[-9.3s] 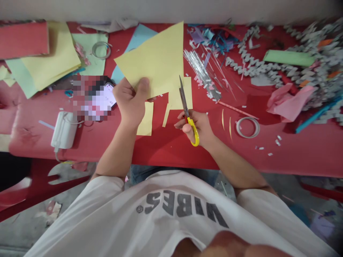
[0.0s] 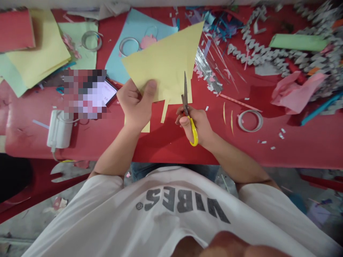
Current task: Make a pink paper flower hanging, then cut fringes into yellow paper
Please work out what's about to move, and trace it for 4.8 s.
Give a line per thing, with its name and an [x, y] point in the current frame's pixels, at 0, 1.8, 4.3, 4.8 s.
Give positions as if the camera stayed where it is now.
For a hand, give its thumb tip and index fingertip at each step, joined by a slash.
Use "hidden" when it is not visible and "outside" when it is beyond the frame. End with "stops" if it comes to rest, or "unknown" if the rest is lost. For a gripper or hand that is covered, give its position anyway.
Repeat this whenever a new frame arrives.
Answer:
yellow paper sheet: [164, 64] [165, 58] [174, 76] [174, 76]
left hand: [153, 81]/[150, 89] [157, 81]/[150, 93] [165, 88]/[161, 97] [165, 87]/[162, 97]

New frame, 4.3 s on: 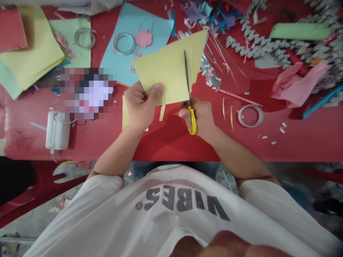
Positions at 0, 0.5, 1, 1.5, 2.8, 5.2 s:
yellow paper sheet: [170, 71] [170, 71] [163, 64] [139, 46] [155, 57] [165, 69]
yellow-handled scissors: hidden hidden [189, 102] [183, 107] [181, 111] hidden
left hand: [160, 85]/[158, 94] [161, 84]/[158, 94] [155, 80]/[155, 85] [131, 69]/[129, 76] [147, 75]/[147, 85] [160, 82]/[157, 93]

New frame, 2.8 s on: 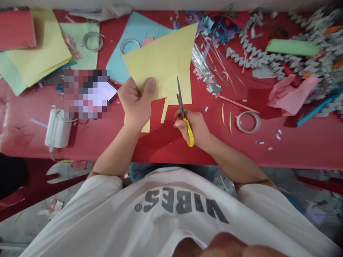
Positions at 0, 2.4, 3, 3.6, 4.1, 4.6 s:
yellow paper sheet: [162, 63] [171, 74] [172, 75] [175, 77] stops
yellow-handled scissors: [183, 114] hidden [188, 107] stops
left hand: [154, 79]/[153, 88] [166, 86]/[161, 96] [168, 88]/[162, 97] [168, 89]/[163, 100] [167, 89]/[165, 97] [167, 90]/[165, 96]

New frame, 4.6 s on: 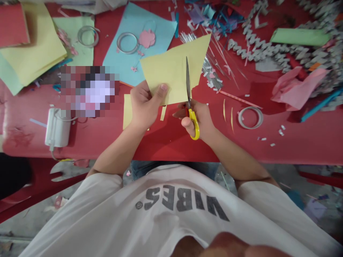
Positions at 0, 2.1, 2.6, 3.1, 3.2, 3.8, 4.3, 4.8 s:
yellow paper sheet: [174, 72] [173, 73] [148, 48] [143, 46] [141, 45] [162, 58] [166, 63] [164, 63]
yellow-handled scissors: [190, 104] hidden [183, 108] [177, 115] [178, 114] [181, 113] stops
left hand: [166, 85]/[164, 92] [167, 86]/[164, 93] [141, 70]/[140, 79] unknown

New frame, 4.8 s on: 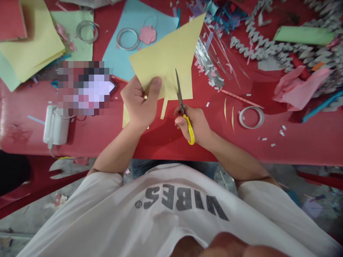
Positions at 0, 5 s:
yellow paper sheet: [166, 59] [176, 70]
left hand: [159, 80]/[152, 87] [169, 85]/[167, 92]

